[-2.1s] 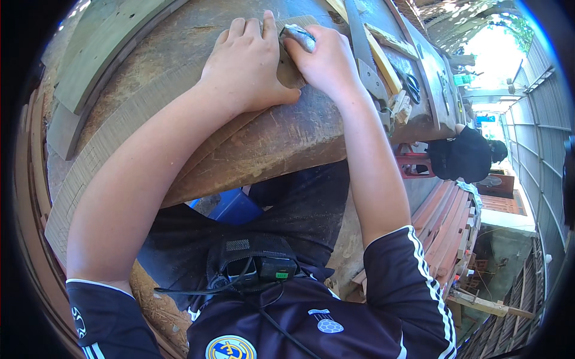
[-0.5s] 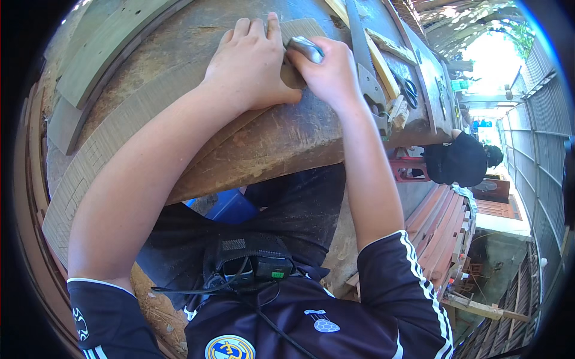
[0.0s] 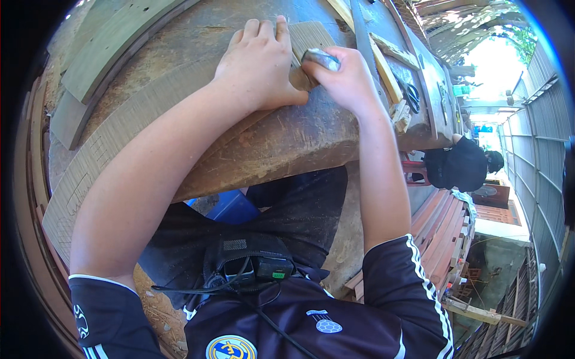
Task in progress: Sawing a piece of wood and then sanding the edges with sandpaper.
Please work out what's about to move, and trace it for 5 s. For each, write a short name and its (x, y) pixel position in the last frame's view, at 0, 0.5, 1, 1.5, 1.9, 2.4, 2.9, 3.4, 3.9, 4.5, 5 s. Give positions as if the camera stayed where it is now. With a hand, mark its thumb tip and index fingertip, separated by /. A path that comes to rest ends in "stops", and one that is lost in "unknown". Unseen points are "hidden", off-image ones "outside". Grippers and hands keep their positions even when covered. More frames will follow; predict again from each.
folded gray sandpaper: (322, 59) (317, 61) (298, 35) (306, 37) (301, 39) (305, 42) (314, 44) (308, 36) (301, 36) (311, 41) (311, 41)
left hand: (293, 90)/(275, 18) (286, 81)/(265, 12) (290, 85)/(272, 14) (290, 85)/(274, 14) (288, 83)/(271, 14) (289, 85)/(272, 14) (291, 83)/(273, 13) (287, 83)/(269, 16) (284, 79)/(265, 12) (292, 82)/(274, 16) (288, 78)/(269, 15)
right hand: (305, 63)/(313, 65) (304, 70)/(314, 74) (288, 39)/(297, 42) (291, 42)/(301, 45) (287, 42)/(299, 44) (294, 48)/(302, 50) (295, 52)/(304, 55) (291, 39)/(295, 42) (286, 43)/(295, 46) (295, 46)/(304, 47) (294, 50)/(302, 56)

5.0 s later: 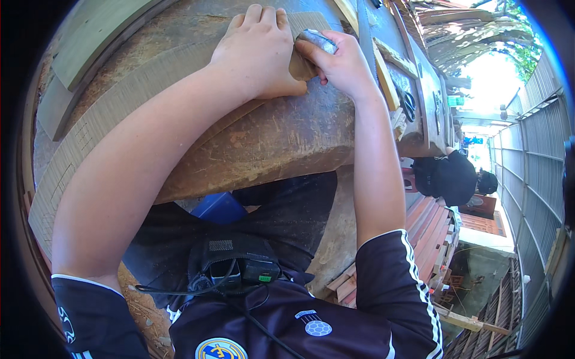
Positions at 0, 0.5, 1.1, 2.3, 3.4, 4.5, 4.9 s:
folded gray sandpaper: (317, 40) (328, 63) (349, 42) (297, 28) (312, 39) (322, 80) (322, 54)
left hand: (290, 77)/(278, 9) (292, 76)/(282, 7) (289, 76)/(279, 6) (288, 62)/outside (302, 71)/outside (292, 70)/outside (295, 72)/outside
right hand: (299, 48)/(306, 55) (310, 71)/(320, 71) (325, 44)/(329, 45) (293, 34)/(302, 34) (302, 42)/(310, 41) (318, 78)/(321, 77) (313, 58)/(316, 53)

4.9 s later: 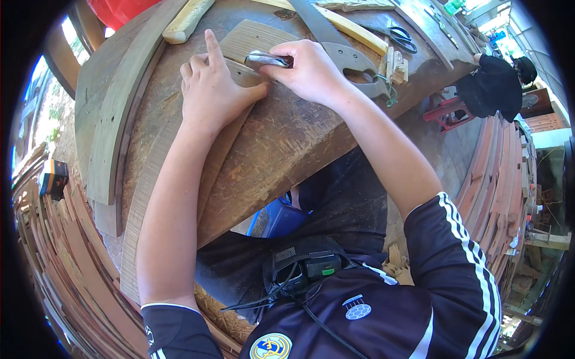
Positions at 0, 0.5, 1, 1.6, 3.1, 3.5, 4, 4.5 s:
folded gray sandpaper: (268, 59) (242, 50) (238, 49) (252, 56) (255, 41) (272, 49) hidden hidden
left hand: (263, 87)/(205, 33) (261, 88)/(208, 35) (259, 85)/(205, 32) (259, 78)/(199, 31) (267, 77)/(201, 32) (270, 76)/(200, 31) (264, 82)/(198, 31) (265, 81)/(199, 33)
right hand: (262, 69)/(265, 61) (243, 56)/(249, 53) (240, 55)/(243, 47) (251, 60)/(260, 57) (245, 51)/(247, 45) (261, 57)/(262, 50) (230, 44)/(232, 39) (231, 46)/(234, 41)

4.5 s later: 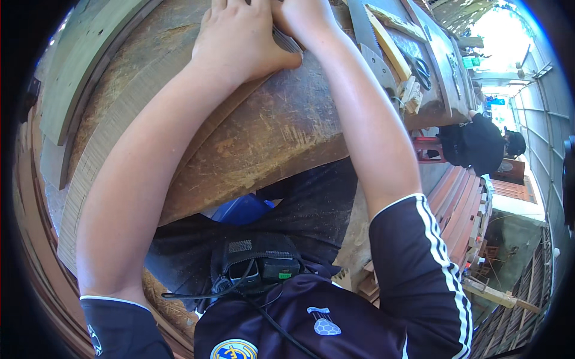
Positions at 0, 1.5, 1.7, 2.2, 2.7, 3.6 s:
folded gray sandpaper: hidden (299, 24) (278, 12) (354, 73) (344, 100) (330, 72)
left hand: (293, 54)/outside (296, 58)/outside (287, 59)/outside (283, 61)/outside (281, 69)/outside (277, 64)/outside
right hand: (274, 1)/outside (301, 28)/(301, 25) (286, 24)/(286, 21) (356, 74)/(346, 74) (335, 105)/(343, 80) (348, 79)/(353, 72)

